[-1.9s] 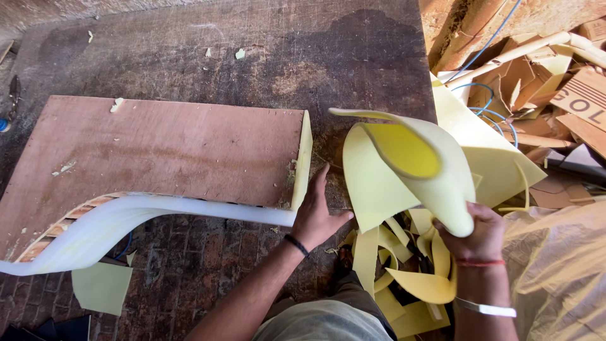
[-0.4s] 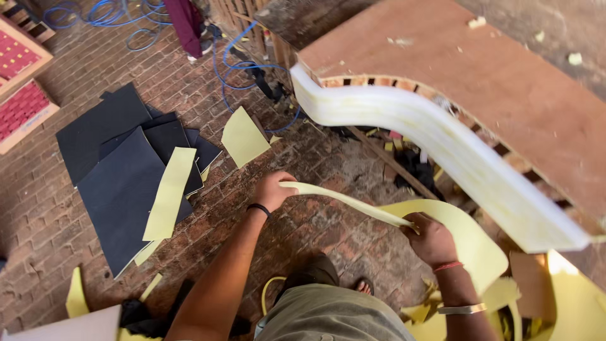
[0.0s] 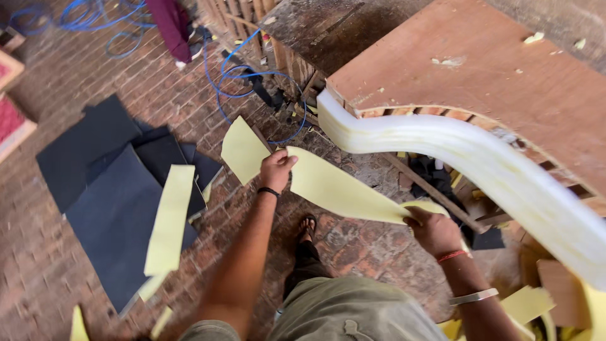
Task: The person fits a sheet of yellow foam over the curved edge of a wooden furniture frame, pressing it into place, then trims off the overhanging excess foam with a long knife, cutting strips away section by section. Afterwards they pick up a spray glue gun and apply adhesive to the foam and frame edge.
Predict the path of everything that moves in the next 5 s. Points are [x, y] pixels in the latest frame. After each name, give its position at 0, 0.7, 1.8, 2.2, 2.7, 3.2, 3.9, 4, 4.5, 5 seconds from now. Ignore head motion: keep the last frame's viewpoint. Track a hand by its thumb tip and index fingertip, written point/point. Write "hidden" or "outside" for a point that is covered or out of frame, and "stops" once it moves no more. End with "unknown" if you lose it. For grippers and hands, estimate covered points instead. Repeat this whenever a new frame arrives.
long yellow foam sheet: [369, 201] [378, 189] [374, 190] [385, 186] [405, 180] [409, 164] [428, 180] [420, 194] [444, 207] [443, 197]
left hand: [297, 158]/[294, 154] [315, 123]/[313, 119] [334, 138]/[333, 137] [340, 149]/[341, 149] [356, 178]/[367, 169] [379, 174]/[387, 159] [383, 170]/[388, 158] [383, 171]/[388, 158] [384, 170]/[390, 155] [404, 169]/[411, 152]
right hand: [408, 221]/[407, 211] [393, 209]/[396, 205] [384, 212]/[385, 202] [396, 201]/[402, 196] [408, 181]/[413, 184] [408, 164]/[414, 162] [432, 212]/[431, 200] [433, 222]/[433, 214] [462, 192]/[469, 186] [461, 180]/[468, 178]

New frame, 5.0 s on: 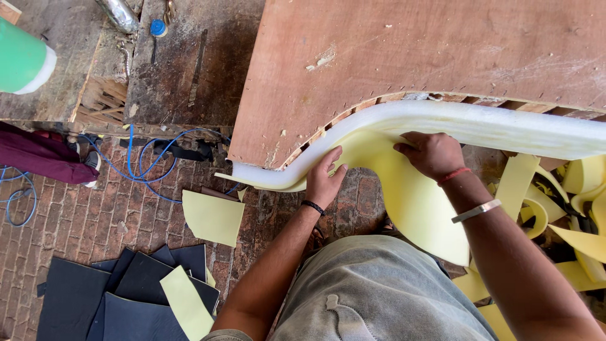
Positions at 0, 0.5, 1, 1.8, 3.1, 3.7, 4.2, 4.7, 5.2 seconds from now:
long yellow foam sheet: [393, 170] [392, 167] [388, 160] [403, 153] [438, 153] [440, 166] [455, 170] [474, 162] [492, 158]
left hand: [345, 167]/[340, 148] [352, 169]/[356, 159] [354, 162]/[348, 140] [374, 149]/[371, 135] [422, 138]/[423, 134] [425, 155]/[426, 149] [435, 154]/[436, 150] [458, 155]/[458, 148] [474, 161]/[475, 151]
right hand: [397, 148]/[402, 139] [404, 155]/[405, 146] [395, 141]/[404, 137] [429, 149]/[443, 152] [461, 148]/[476, 154] [467, 164]/[480, 174] [498, 211]/[515, 215] [520, 189]/[536, 189] [533, 171]/[545, 174]

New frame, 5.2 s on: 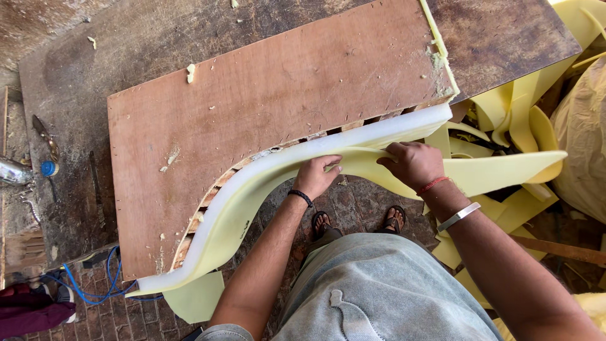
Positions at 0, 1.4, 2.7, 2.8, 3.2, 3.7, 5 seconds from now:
long yellow foam sheet: [350, 161] [328, 160] [316, 156] [306, 160] [282, 164] [259, 173] [276, 161]
left hand: [340, 168]/[340, 158] [379, 161]/[379, 150] [319, 173]/[320, 165] [301, 175]/[303, 168] [272, 196]/[270, 183] [249, 230]/[243, 218] [247, 211]/[227, 221]
right hand: [380, 161]/[392, 157] [448, 139]/[458, 135] [387, 154]/[385, 144] [385, 160]/[383, 147] [322, 181]/[315, 165] [235, 227]/[228, 217] [258, 190]/[259, 182]

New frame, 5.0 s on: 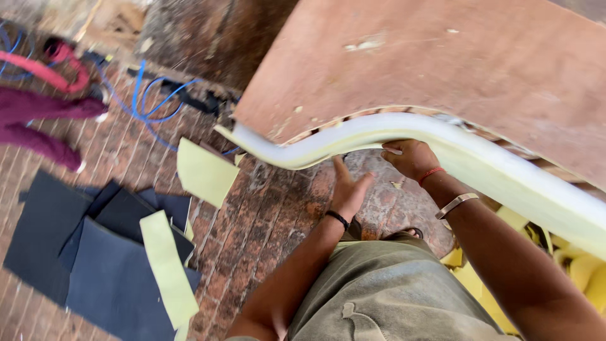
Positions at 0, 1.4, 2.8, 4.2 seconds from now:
long yellow foam sheet: [426, 144] [410, 159] [392, 143] outside
curved wooden furniture frame: [440, 71] [467, 84] [418, 66] outside
left hand: [372, 169]/[332, 158] [405, 155]/[405, 138] [266, 168]/[284, 151] outside
right hand: [384, 155]/[386, 147] [485, 146]/[503, 113] [431, 132]/[439, 95] outside

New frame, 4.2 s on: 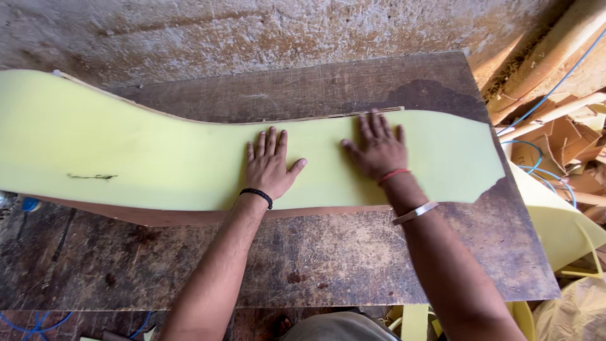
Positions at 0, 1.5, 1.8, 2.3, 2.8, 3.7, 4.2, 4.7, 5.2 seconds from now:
long yellow foam sheet: [232, 163] [206, 125] [117, 62] [309, 169] stops
long metal knife blade: [64, 235] [64, 235] [64, 235] [96, 224] [130, 239] [305, 286] [427, 271] [409, 204] [401, 206]
left hand: [304, 160]/[283, 129] outside [64, 209]/[58, 199] [96, 260]/[86, 251] [127, 278]/[132, 270] [282, 338]/[293, 328] [385, 238]/[391, 215] [404, 153]/[392, 123] [391, 150]/[382, 123]
right hand: [344, 141]/[363, 113] outside outside [1, 219]/[18, 212] [58, 243]/[3, 255] outside [418, 325]/[422, 306] [411, 213]/[405, 203] [409, 212]/[400, 207]

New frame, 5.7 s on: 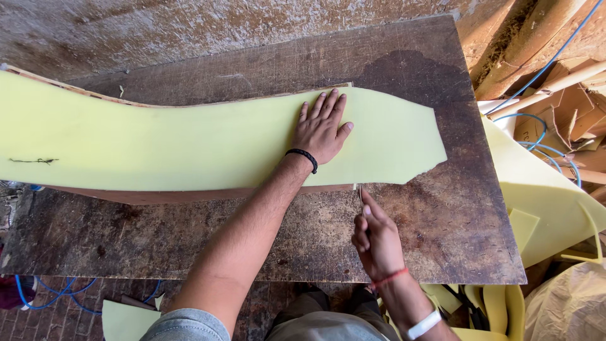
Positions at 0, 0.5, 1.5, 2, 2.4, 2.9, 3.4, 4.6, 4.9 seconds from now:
long metal knife blade: [360, 189] [361, 203] [355, 147] [365, 107] [396, 123] [241, 119] [56, 216] outside outside
left hand: [349, 124]/[341, 96] [346, 122]/[341, 95] [340, 121]/[338, 95] [339, 121]/[338, 96] [337, 120]/[335, 95] [239, 157]/[221, 137] [51, 211]/[44, 202] outside outside
right hand: [368, 208]/[364, 191] [371, 231]/[366, 209] [368, 203]/[365, 182] [377, 175]/[373, 151] [375, 197]/[369, 196] [292, 187]/[286, 185] [156, 211]/[162, 213] outside outside

